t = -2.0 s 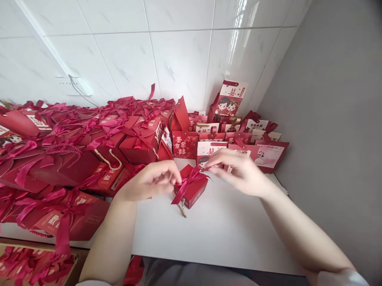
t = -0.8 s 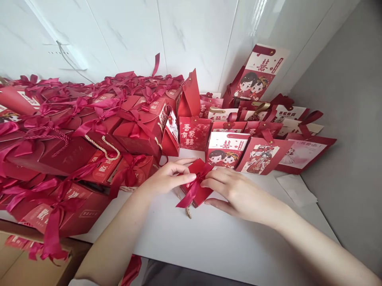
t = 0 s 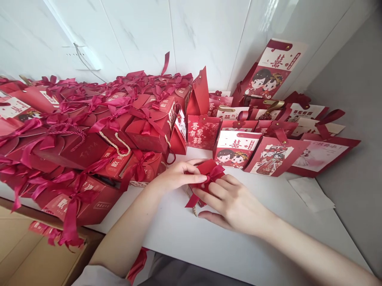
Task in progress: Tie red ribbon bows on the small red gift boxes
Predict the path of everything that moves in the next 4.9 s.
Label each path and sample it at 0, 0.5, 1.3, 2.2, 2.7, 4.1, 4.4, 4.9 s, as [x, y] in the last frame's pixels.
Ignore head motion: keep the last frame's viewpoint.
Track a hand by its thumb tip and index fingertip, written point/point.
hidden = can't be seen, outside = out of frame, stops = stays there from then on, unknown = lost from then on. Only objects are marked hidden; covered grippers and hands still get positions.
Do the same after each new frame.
small red gift box with ribbon bow: [204, 180] [202, 180] [205, 182] [208, 189] [206, 187] [207, 191] [206, 191] [210, 186]
left hand: [209, 179]/[204, 186] [203, 161]/[207, 162] [208, 171]/[197, 177] [207, 169]/[195, 181] [211, 184]/[191, 184] [214, 184]/[209, 184] [213, 185]/[208, 185] [204, 172]/[200, 172]
right hand: [200, 210]/[196, 192] [210, 198]/[204, 202] [232, 227]/[227, 230] [219, 185]/[229, 190] [218, 175]/[226, 185] [217, 174]/[225, 183] [217, 176]/[228, 184] [222, 165]/[222, 169]

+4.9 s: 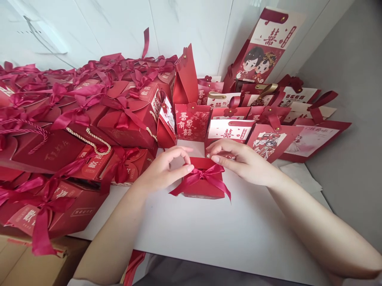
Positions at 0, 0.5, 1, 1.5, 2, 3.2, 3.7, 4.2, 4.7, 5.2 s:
small red gift box with ribbon bow: [202, 179] [202, 178] [202, 179] [203, 179] [201, 176] [196, 177] [197, 178] [197, 178] [208, 195] [208, 190]
left hand: [194, 168]/[189, 168] [196, 158]/[191, 172] [196, 160]/[186, 174] [199, 162]/[189, 172] [196, 155]/[196, 161] [198, 179]/[187, 168] [200, 175]/[195, 174] [200, 177]/[194, 175] [210, 190]/[204, 189] [204, 181]/[198, 183]
right hand: [212, 158]/[212, 163] [200, 172]/[199, 172] [197, 177]/[199, 178] [209, 177]/[203, 172] [182, 212]/[176, 203] [220, 186]/[218, 190] [205, 170]/[214, 173] [207, 163]/[208, 168] [207, 177]/[220, 177] [210, 164]/[215, 165]

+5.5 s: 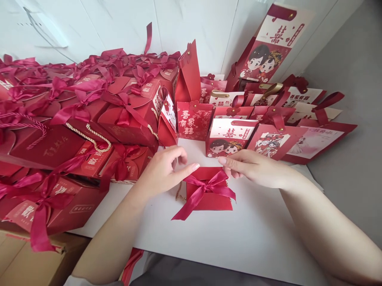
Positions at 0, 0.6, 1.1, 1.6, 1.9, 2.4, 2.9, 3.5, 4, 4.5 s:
small red gift box with ribbon bow: [208, 189] [213, 188] [207, 177] [210, 176] [208, 173] [208, 162] [206, 155] [205, 157] [198, 154] [205, 152]
left hand: [198, 167]/[184, 169] [196, 177]/[185, 189] [200, 162]/[183, 172] [197, 165]/[184, 172] [191, 155]/[189, 150] [199, 159]/[194, 136] [197, 173]/[191, 135] [202, 169]/[198, 146] [183, 149]/[189, 143] [189, 153]/[191, 134]
right hand: [219, 160]/[232, 178] [219, 176]/[227, 180] [219, 173]/[231, 175] [220, 169]/[235, 170] [225, 161]/[223, 147] [222, 176]/[208, 135] [205, 184]/[233, 126] [220, 166]/[227, 133] [212, 171]/[214, 136] [221, 159]/[216, 137]

